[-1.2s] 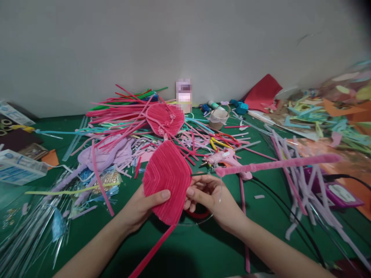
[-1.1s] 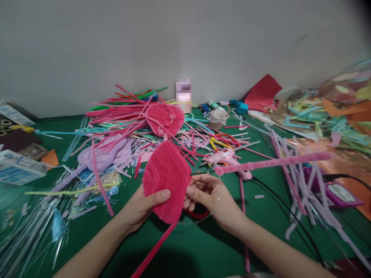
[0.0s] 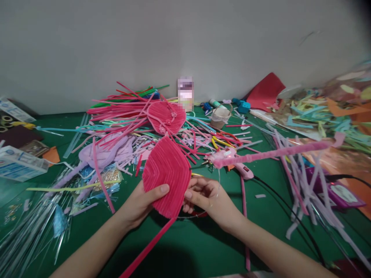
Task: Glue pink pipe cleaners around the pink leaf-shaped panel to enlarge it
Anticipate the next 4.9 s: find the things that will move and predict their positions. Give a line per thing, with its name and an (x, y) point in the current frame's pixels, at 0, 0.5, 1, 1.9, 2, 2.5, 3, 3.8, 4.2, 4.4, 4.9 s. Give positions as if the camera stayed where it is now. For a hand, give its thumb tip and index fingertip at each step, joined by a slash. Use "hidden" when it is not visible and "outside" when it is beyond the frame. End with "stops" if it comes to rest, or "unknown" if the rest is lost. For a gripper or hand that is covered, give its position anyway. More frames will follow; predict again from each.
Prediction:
pink leaf-shaped panel: (166, 177) (150, 160) (148, 160) (153, 163) (153, 163) (146, 164) (146, 164) (145, 163) (145, 168) (152, 173) (169, 185)
pink pipe cleaner: (149, 247) (169, 233) (175, 229) (153, 212) (172, 229) (193, 219) (213, 200) (206, 212) (204, 220) (227, 207) (237, 180)
left hand: (171, 185)/(176, 170) (159, 171)/(162, 173) (161, 174)/(163, 176) (170, 182)/(170, 179) (168, 179)/(170, 180) (166, 179)/(169, 187) (166, 178)/(170, 186) (164, 177)/(167, 183) (164, 182)/(168, 181) (173, 194)/(177, 190) (149, 193)/(167, 179)
right hand: (182, 192)/(185, 192) (182, 185)/(180, 194) (182, 189)/(182, 187) (180, 192)/(183, 192) (180, 195)/(182, 189) (177, 203)/(183, 189) (187, 189)/(184, 184) (184, 194)/(180, 191) (177, 194)/(179, 187) (184, 185)/(184, 188) (201, 170)/(196, 169)

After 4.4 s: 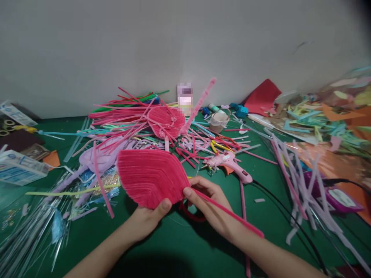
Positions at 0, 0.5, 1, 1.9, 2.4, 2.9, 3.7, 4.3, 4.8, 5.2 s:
pink leaf-shaped panel: (152, 178) (168, 190) (175, 203) (173, 205) (172, 205) (171, 208) (151, 184) (146, 181) (152, 186) (157, 187)
red and yellow scissors: (191, 208) (191, 208) (191, 208) (191, 208) (191, 208) (191, 208) (191, 208) (186, 193) (226, 197) (225, 201)
pink pipe cleaner: (226, 212) (236, 184) (238, 179) (221, 198) (220, 198) (219, 197) (165, 156) (152, 128) (166, 134) (176, 168)
left hand: (173, 198)/(176, 195) (149, 198)/(166, 183) (135, 195)/(164, 185) (157, 177)/(161, 181) (158, 178)/(160, 175) (158, 178)/(157, 178) (131, 166)/(131, 161) (129, 167)/(132, 161) (133, 168)/(132, 163) (138, 168)/(135, 169)
right hand: (184, 189)/(183, 192) (200, 175)/(195, 173) (201, 174)/(196, 170) (193, 179)/(198, 180) (192, 183)/(199, 181) (190, 184)/(199, 181) (189, 204)/(195, 196) (192, 195)/(183, 177) (218, 214)/(217, 187) (215, 229)/(222, 189)

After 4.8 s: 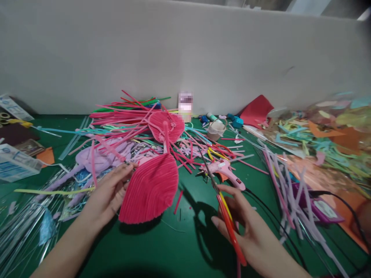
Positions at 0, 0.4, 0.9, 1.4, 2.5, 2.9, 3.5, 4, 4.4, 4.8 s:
pink leaf-shaped panel: (150, 188) (155, 190) (160, 199) (161, 201) (160, 202) (160, 209) (161, 211) (162, 215) (161, 215) (161, 219)
red and yellow scissors: (221, 202) (220, 207) (205, 189) (206, 188) (218, 188) (196, 231) (202, 218) stops
pink pipe cleaner: (166, 139) (175, 172) (211, 174) (213, 168) hidden hidden hidden hidden hidden hidden
left hand: (132, 169)/(132, 165) (139, 170)/(135, 170) (145, 177)/(145, 176) (146, 178)/(146, 177) (143, 177)/(142, 175) (141, 183)/(140, 180) (143, 184)/(142, 184) (144, 185)/(144, 185) stops
right hand: (213, 219)/(213, 192) (210, 235)/(218, 195) (198, 198)/(204, 181) (199, 194)/(204, 175) (205, 186)/(209, 178) (195, 215)/(192, 205) (190, 186)/(188, 189) (192, 190)/(190, 194) (192, 195)/(192, 194) (192, 198)/(192, 199)

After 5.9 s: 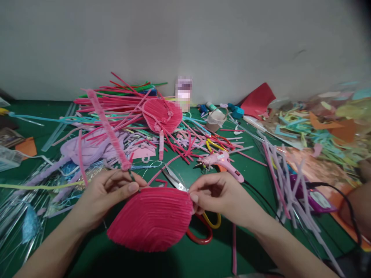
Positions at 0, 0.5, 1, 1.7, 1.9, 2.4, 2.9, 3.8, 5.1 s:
pink leaf-shaped panel: (151, 219) (154, 222) (154, 221) (154, 219) (155, 214) (159, 216) (158, 220) (196, 177) (148, 172)
left hand: (141, 186)/(141, 185) (145, 183)/(141, 183) (146, 182)/(141, 183) (144, 183)/(141, 185) (144, 181)/(143, 180) (146, 178)/(145, 174) (145, 178)/(145, 174) (150, 192)/(167, 181) (139, 163)/(149, 157)
right hand: (186, 209)/(187, 199) (193, 199)/(189, 198) (192, 199)/(189, 197) (190, 202)/(188, 200) (190, 190)/(184, 187) (190, 183)/(178, 181) (192, 183)/(176, 184) (189, 143)/(190, 147) (167, 146)/(166, 142)

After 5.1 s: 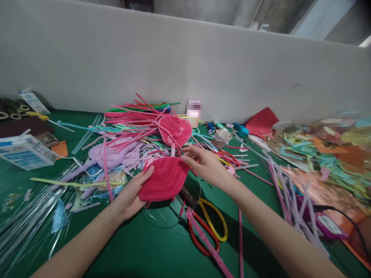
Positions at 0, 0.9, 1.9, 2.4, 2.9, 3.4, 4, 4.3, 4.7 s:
pink hot glue gun: (227, 166) (237, 168) (190, 189) (190, 191) (191, 191) (194, 190) (199, 188) (202, 187) (233, 166)
right hand: (183, 157)/(181, 154) (234, 173)/(246, 172) (192, 199)/(202, 197) (194, 201)/(203, 198) (195, 200)/(204, 198) (198, 200)/(206, 198) (203, 198)/(211, 196) (205, 197)/(215, 194) (231, 174)/(244, 178)

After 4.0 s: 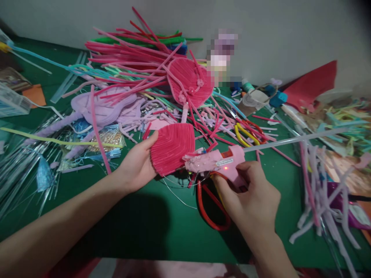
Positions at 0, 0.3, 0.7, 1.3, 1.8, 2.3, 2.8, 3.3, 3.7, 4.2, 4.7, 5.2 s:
pink leaf-shaped panel: (172, 148) (172, 149) (172, 150) (171, 157) (172, 164) (172, 163) (171, 163) (172, 163) (171, 163) (171, 161) (172, 161) (176, 156)
pink hot glue gun: (220, 162) (224, 161) (273, 138) (248, 134) (250, 135) (252, 136) (256, 137) stops
pink pipe cleaner: hidden hidden hidden hidden hidden hidden hidden outside outside (165, 82) (162, 67) (167, 76)
pink pipe cleaner: hidden hidden hidden hidden hidden hidden hidden outside outside (162, 113) stops
left hand: (162, 134)/(176, 129) (161, 134)/(176, 130) (162, 135)/(173, 131) (167, 140)/(173, 139) (169, 140)/(177, 143) (167, 139)/(175, 143) (166, 139)/(175, 140) (166, 139)/(175, 143) (167, 138)/(174, 143) (165, 138)/(174, 143) (166, 137)/(176, 142) (167, 141)/(176, 137)
right hand: (219, 173)/(232, 172) (221, 172)/(235, 170) (260, 148)/(276, 155) (234, 140)/(249, 145) (199, 106)/(199, 110) (136, 86)/(136, 77) (122, 86)/(122, 77) outside outside (151, 91)/(147, 94) (153, 68)/(146, 65) (151, 53)/(157, 72)

